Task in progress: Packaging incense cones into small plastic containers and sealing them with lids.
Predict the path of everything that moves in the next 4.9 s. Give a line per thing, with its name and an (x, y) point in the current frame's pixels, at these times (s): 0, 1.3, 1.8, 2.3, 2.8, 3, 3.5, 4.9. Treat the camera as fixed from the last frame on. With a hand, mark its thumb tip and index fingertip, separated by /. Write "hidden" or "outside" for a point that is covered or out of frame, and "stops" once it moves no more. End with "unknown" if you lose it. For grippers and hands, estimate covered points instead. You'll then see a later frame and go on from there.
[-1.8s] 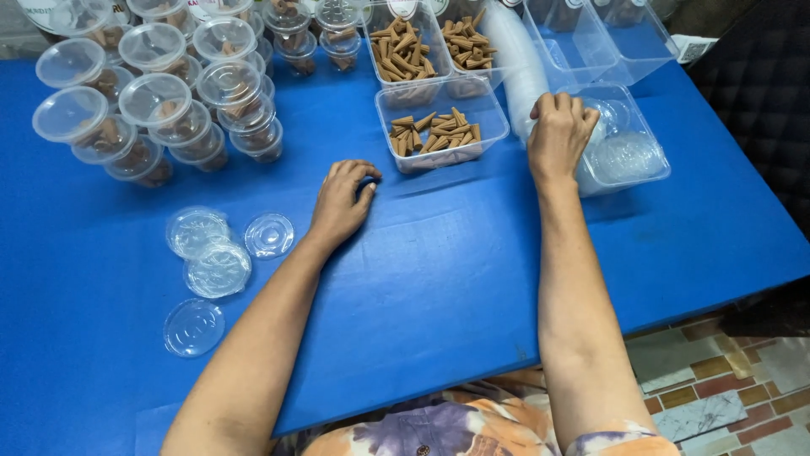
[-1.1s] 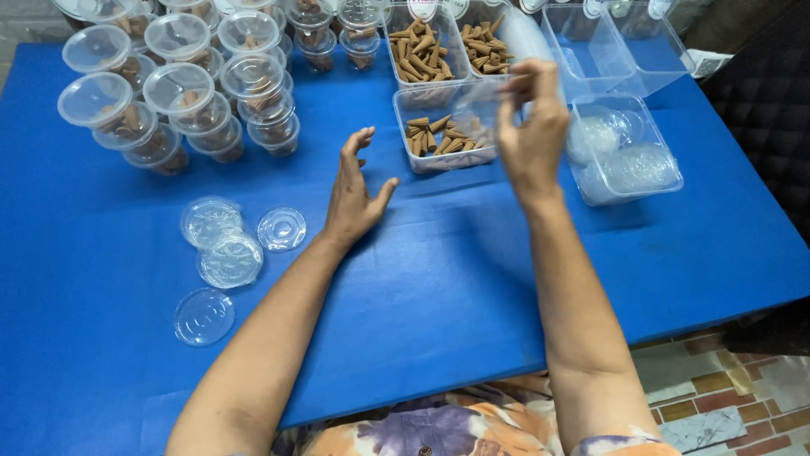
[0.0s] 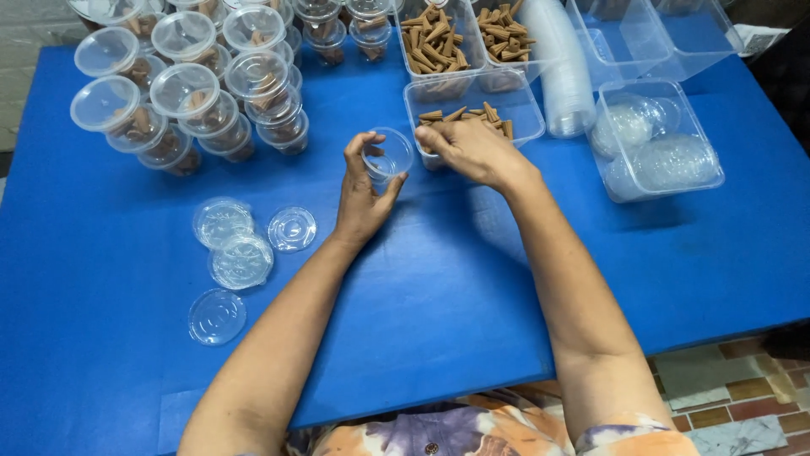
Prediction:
small clear plastic cup: (387, 156) (388, 160) (391, 171) (393, 176) (392, 162) stops
brown incense cone: hidden (395, 147) (387, 166) (386, 170) stops
left hand: (404, 173)/(372, 133) (412, 180)/(377, 144) (414, 187)/(386, 148) (417, 190)/(389, 151) (414, 183)/(378, 150) (408, 179)/(373, 147) (409, 179)/(373, 140) (414, 183)/(378, 146)
right hand: (415, 125)/(426, 154) (407, 150)/(402, 142) (396, 164)/(396, 168) (398, 169)/(397, 172) (445, 110)/(439, 103) (475, 113)/(479, 118) (418, 132)/(443, 165) (409, 134)/(408, 139)

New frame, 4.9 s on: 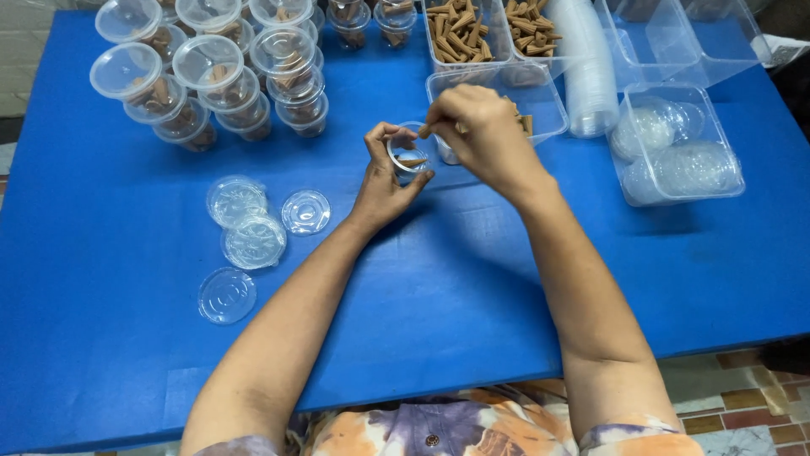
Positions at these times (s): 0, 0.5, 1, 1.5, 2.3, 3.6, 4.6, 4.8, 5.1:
right hand: (435, 123)/(434, 128) (425, 167)/(416, 158) (415, 156)/(416, 155) (461, 110)/(472, 133) (460, 103)/(468, 148) (423, 166)/(418, 162) (502, 91)/(497, 92) (491, 102)/(494, 107) (480, 102)/(495, 128)

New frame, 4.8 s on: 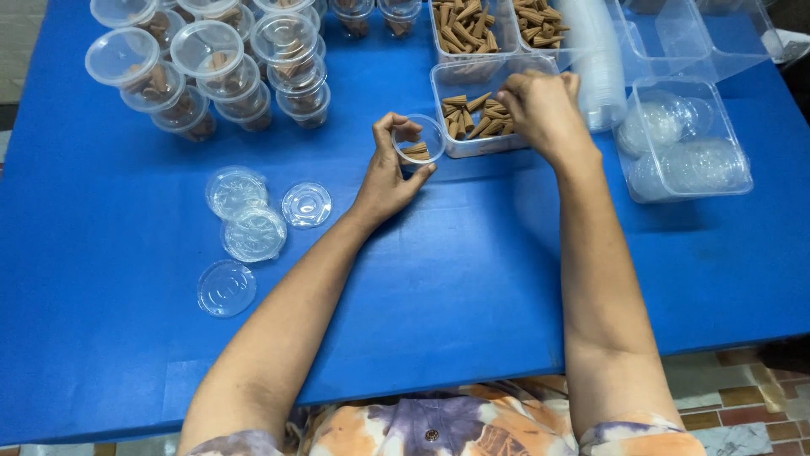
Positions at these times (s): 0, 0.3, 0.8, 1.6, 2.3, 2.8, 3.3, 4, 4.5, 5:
small clear plastic cup: (418, 141) (418, 141) (419, 144) (416, 140) (406, 144) (416, 141) (413, 140) (406, 142) (409, 142) (392, 140)
round clear plastic lid: (305, 205) (305, 205) (305, 205) (305, 205) (305, 205) (305, 205) (305, 205) (305, 205) (302, 211) (366, 146)
brown incense cone: hidden hidden hidden (457, 87) (432, 122) (415, 146) (410, 145) hidden hidden hidden
left hand: (433, 167)/(406, 123) (434, 167)/(407, 123) (433, 167)/(408, 121) (434, 164)/(403, 121) (433, 161)/(404, 118) (436, 167)/(402, 122) (430, 164)/(398, 118) (427, 155)/(389, 116) (425, 158)/(390, 114) (417, 151)/(378, 111)
right hand: (498, 95)/(500, 101) (487, 95)/(501, 122) (461, 96)/(455, 93) (464, 92)/(463, 87) (414, 146)/(420, 140) (473, 92)/(478, 90) (479, 97)/(487, 97) (377, 157)/(378, 136) (325, 229)/(322, 224) (384, 149)/(379, 135)

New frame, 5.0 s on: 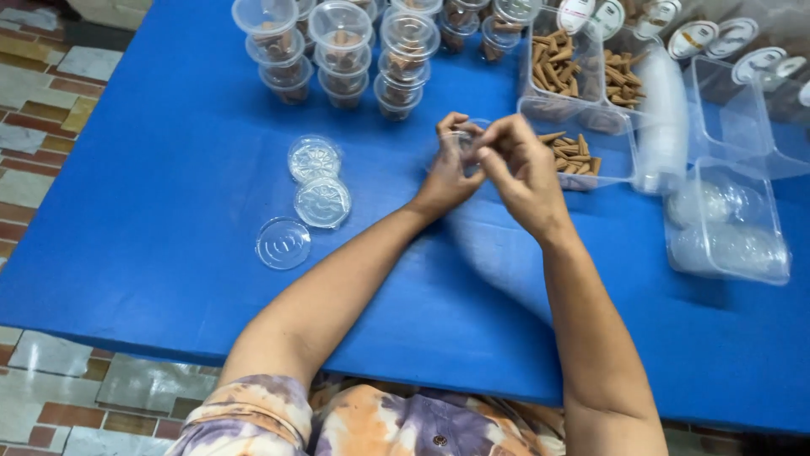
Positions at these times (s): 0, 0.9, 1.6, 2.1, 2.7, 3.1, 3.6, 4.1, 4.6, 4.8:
small clear plastic cup: (468, 146) (457, 161) (455, 160) (453, 163) (451, 170) (455, 180) (461, 169) (457, 154) (460, 150) (465, 149)
round clear plastic lid: (463, 142) (460, 152) (455, 155) (452, 158) (451, 167) (454, 178) (460, 166) (457, 149) (460, 147) (464, 145)
left hand: (487, 162)/(465, 116) (479, 196)/(444, 132) (446, 153)/(439, 141) (440, 145)/(441, 140) (439, 141)/(450, 146) (447, 146)/(454, 158) (455, 151)/(447, 134) (436, 139)/(442, 126) (448, 145)/(449, 120) (461, 158)/(455, 115)
right hand: (482, 148)/(483, 134) (483, 148)/(487, 133) (477, 154)/(484, 132) (478, 151)/(470, 144) (472, 154)/(464, 148) (469, 155)/(461, 155) (483, 149)/(472, 146) (480, 151)/(490, 119) (453, 169)/(481, 120) (458, 168)/(487, 119)

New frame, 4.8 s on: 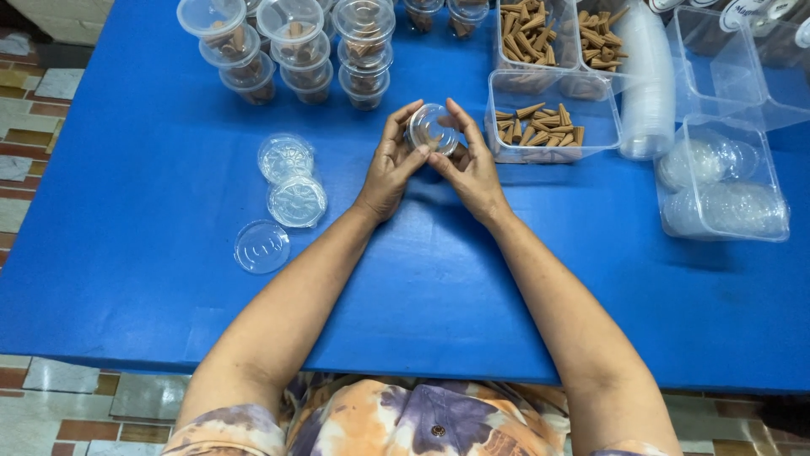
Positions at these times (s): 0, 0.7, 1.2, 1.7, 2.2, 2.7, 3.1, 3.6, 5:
small clear plastic cup: (433, 134) (429, 138) (429, 138) (430, 141) (429, 142) (429, 141) (428, 136) (432, 130) outside
round clear plastic lid: (433, 130) (429, 133) (429, 133) (430, 136) (429, 137) (429, 136) (429, 131) (434, 122) outside
left hand: (429, 144)/(418, 100) (402, 125)/(420, 98) (400, 125)/(419, 99) (402, 125)/(422, 103) (399, 125)/(420, 103) (404, 128)/(410, 96) (403, 129)/(406, 99) (387, 126)/(395, 97) (391, 124)/(392, 108)
right hand: (429, 155)/(453, 101) (421, 162)/(451, 106) (418, 163)/(448, 107) (418, 164)/(456, 99) (420, 164)/(444, 109) (419, 165)/(463, 100) (423, 161)/(462, 97) (423, 149)/(467, 87) outside

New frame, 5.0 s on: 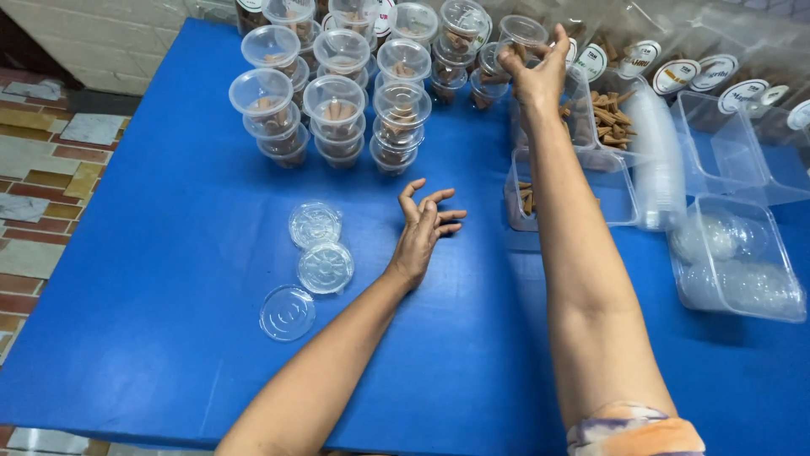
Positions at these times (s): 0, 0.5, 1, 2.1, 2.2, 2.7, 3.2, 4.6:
small clear plastic cup: hidden hidden hidden hidden hidden hidden (711, 237) (509, 233)
left hand: (429, 201)/(428, 183) (430, 203)/(427, 183) (442, 202)/(435, 184) (475, 236)/(484, 223) (475, 236)/(485, 224) (477, 237)/(485, 224) (495, 255)/(497, 224) (519, 252)/(498, 202)
right hand: (501, 53)/(561, 24) (497, 58)/(554, 20) (548, 95)/(588, 56) (675, 220)/(683, 207) (676, 216)/(681, 209) (680, 218)/(675, 209) (749, 224)/(755, 218) (596, 179)/(587, 178)

